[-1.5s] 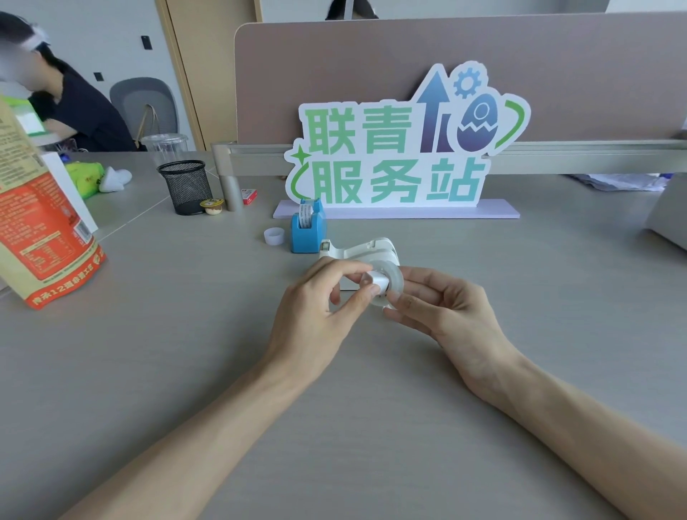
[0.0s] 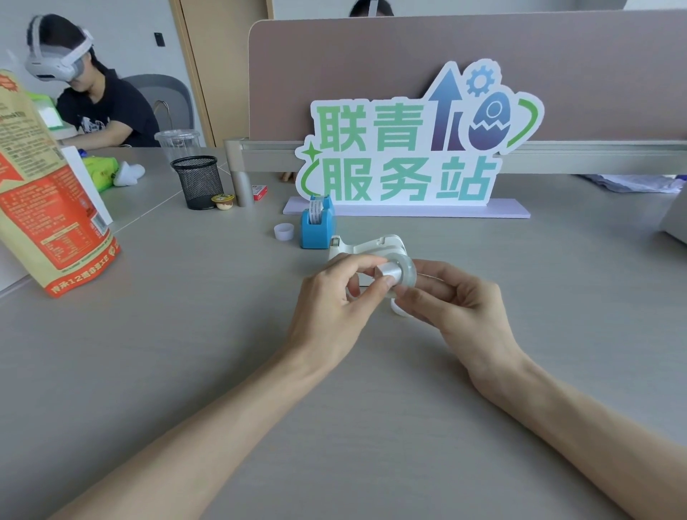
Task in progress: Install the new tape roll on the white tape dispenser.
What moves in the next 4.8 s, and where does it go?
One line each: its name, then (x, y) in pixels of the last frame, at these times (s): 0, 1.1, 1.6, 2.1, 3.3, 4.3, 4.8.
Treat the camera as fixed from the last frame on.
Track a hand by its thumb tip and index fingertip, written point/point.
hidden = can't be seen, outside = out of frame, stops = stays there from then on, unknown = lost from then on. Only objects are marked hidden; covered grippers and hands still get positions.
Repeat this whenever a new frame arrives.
left hand: (388, 275)/(389, 262) (386, 281)/(389, 276) (394, 280)/(392, 281) (390, 284)/(390, 281) (385, 278)/(386, 267) (389, 280)/(356, 307) (389, 280)/(356, 306)
right hand: (398, 289)/(397, 268) (397, 287)/(386, 266) (400, 289)/(387, 268) (403, 293)/(387, 278) (399, 288)/(391, 266) (398, 293)/(386, 273) (395, 292)/(383, 273)

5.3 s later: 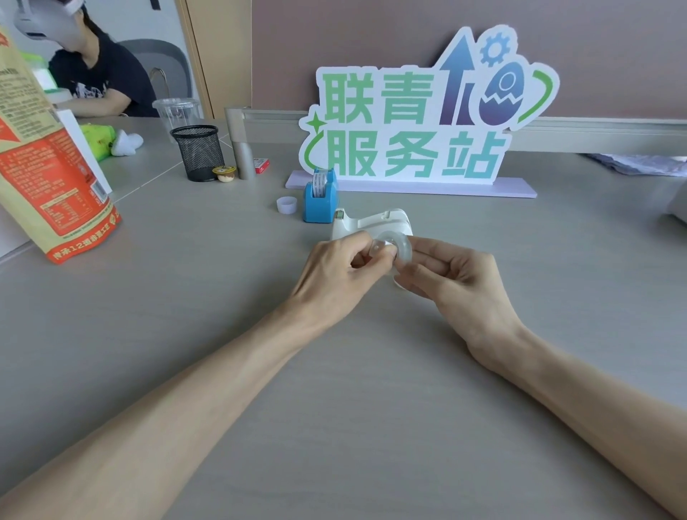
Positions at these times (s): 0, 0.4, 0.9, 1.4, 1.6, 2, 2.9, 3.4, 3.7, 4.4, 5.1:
clear tape roll: (393, 251) (393, 244) (392, 241) (394, 239) (396, 240) (393, 238) (394, 254) (384, 243) (372, 247) (388, 252) (390, 252)
small white spindle hub: (386, 250) (388, 243) (386, 240) (390, 239) (392, 240) (389, 236) (408, 249) (416, 228) (408, 240) (401, 249) (399, 257)
left hand: (392, 246)/(356, 269) (390, 240)/(366, 270) (390, 237)/(362, 263) (392, 237)/(367, 263) (393, 240)/(369, 263) (392, 235)/(369, 259) (407, 246)/(383, 264) (377, 231)/(379, 244) (377, 242)/(368, 221) (390, 253)/(403, 243) (395, 268)/(395, 249)
right hand: (399, 260)/(390, 239) (402, 257)/(391, 238) (402, 257)/(388, 240) (405, 255)/(391, 238) (407, 253)/(392, 237) (401, 259)/(390, 237) (392, 259)/(392, 234) (413, 241)/(409, 222) (410, 249)/(398, 213) (402, 261)/(403, 238) (401, 272)/(407, 258)

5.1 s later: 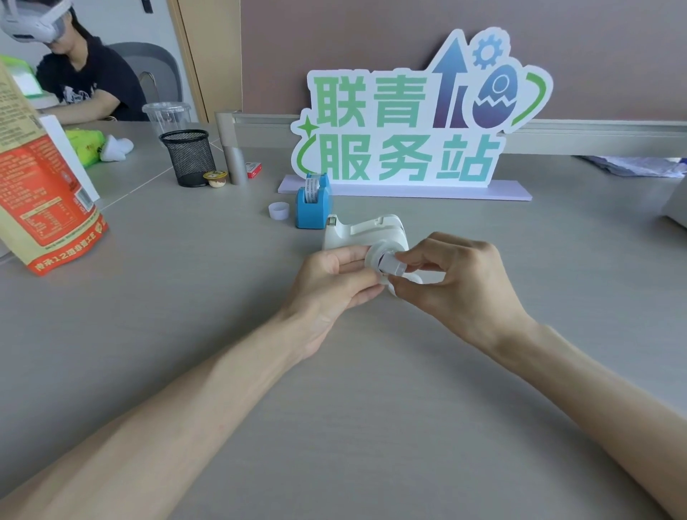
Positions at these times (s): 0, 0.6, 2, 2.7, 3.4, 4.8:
clear tape roll: (383, 259) (383, 260) (393, 262) (414, 250) (411, 259) (401, 243)
small white spindle hub: (393, 265) (390, 266) (393, 262) (414, 253) (411, 259) (401, 245)
left hand: (388, 276)/(389, 256) (384, 273)/(395, 256) (387, 267)/(387, 266) (386, 251)/(394, 239) (391, 258)/(386, 253) (367, 238)/(371, 239)
right hand: (395, 281)/(400, 266) (386, 273)/(398, 270) (400, 274)/(407, 254) (414, 269)/(416, 240) (409, 275)/(411, 246) (396, 246)/(414, 219)

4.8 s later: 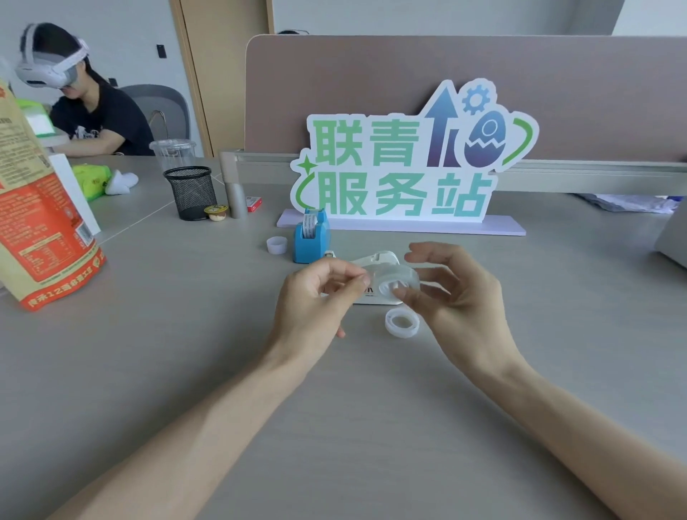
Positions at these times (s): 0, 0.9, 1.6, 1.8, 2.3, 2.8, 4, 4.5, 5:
clear tape roll: (396, 283) (381, 254) (376, 258) stops
small white spindle hub: (396, 285) (382, 255) (377, 260) stops
left hand: (363, 276)/(366, 278) (350, 246)/(345, 237) (345, 252)/(342, 242) (347, 254)/(345, 243) (347, 256)/(345, 245) (345, 258)/(345, 245) (307, 251)/(295, 237) (310, 249)/(292, 241) (306, 260)/(294, 245)
right hand: (391, 285)/(409, 259) (381, 255)/(381, 235) (383, 254)/(375, 238) (391, 256)/(375, 247) (391, 266)/(375, 246) (402, 275)/(386, 253) (379, 269)/(379, 231) (381, 268)/(382, 231) (382, 268)/(381, 239)

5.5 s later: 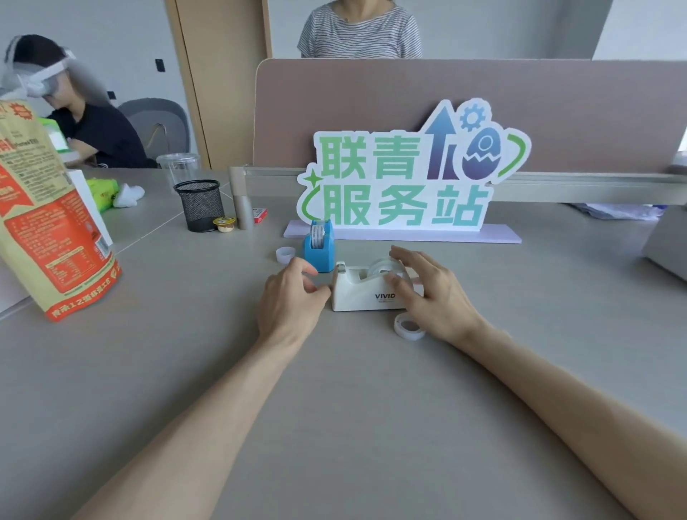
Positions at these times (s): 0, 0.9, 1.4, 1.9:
clear tape roll: (385, 272) (399, 277) (382, 244) (384, 243)
small white spindle hub: (385, 274) (398, 281) hidden hidden
white tape dispenser: (372, 291) (388, 285) (381, 255) (384, 257)
left hand: (322, 282)/(315, 273) (370, 275)/(349, 301) (373, 260)/(364, 266) (360, 294)/(365, 288)
right hand: (392, 274)/(393, 250) (398, 292)/(407, 276) (376, 258)/(393, 246) (409, 331)/(415, 284)

